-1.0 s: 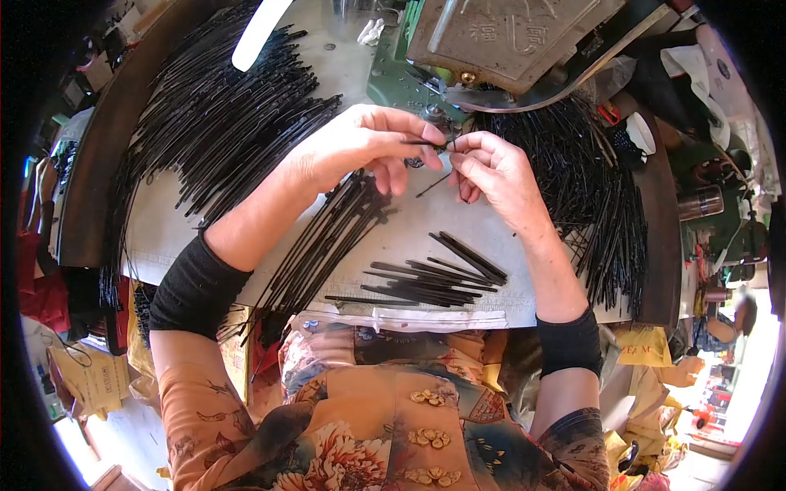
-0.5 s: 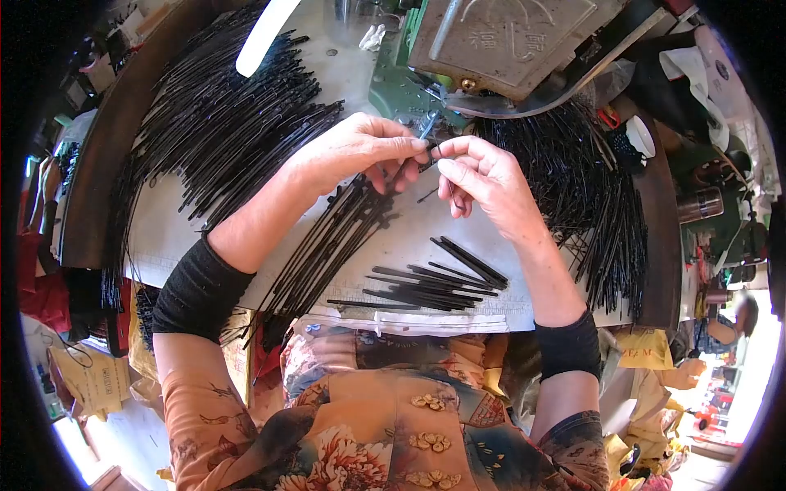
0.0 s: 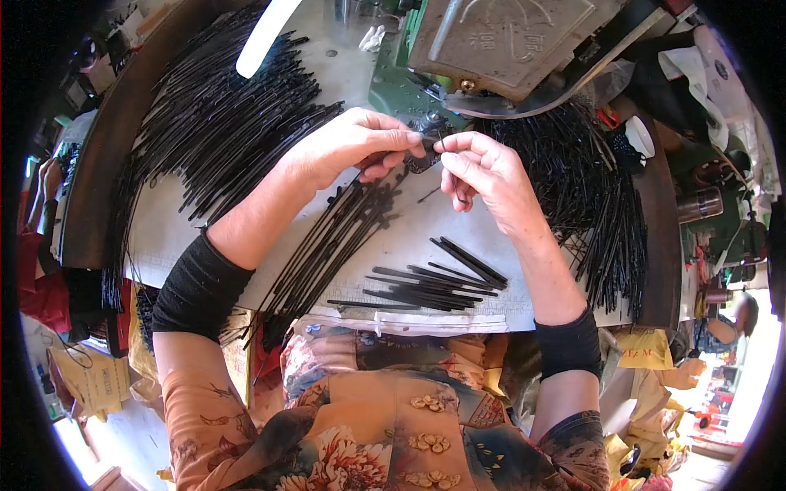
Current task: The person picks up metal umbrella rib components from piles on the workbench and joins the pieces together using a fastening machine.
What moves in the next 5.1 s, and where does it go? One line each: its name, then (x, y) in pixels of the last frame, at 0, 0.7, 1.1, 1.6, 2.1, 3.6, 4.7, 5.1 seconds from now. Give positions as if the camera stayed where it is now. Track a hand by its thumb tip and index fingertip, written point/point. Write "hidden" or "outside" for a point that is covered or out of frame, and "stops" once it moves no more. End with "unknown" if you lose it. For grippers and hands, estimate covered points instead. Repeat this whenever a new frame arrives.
short black metal strut: (383, 158) (388, 137) (407, 141) (429, 147) (447, 167) (467, 202) (465, 212) (466, 212)
long black umbrella rib: hidden hidden hidden hidden hidden (300, 112) (362, 174) (362, 176)
left hand: (420, 137)/(416, 159) (415, 121)/(414, 141) (400, 112)/(400, 129) (409, 134)/(408, 150) (313, 112)/(313, 95) (351, 98)/(349, 84) (419, 125)/(417, 119) (418, 126)/(417, 119)
right hand: (449, 154)/(438, 151) (450, 142)/(440, 139) (466, 143)/(455, 137) (481, 129)/(465, 131) (496, 125)/(479, 127) (455, 146)/(437, 151) (441, 156)/(422, 154) (443, 154)/(424, 153)

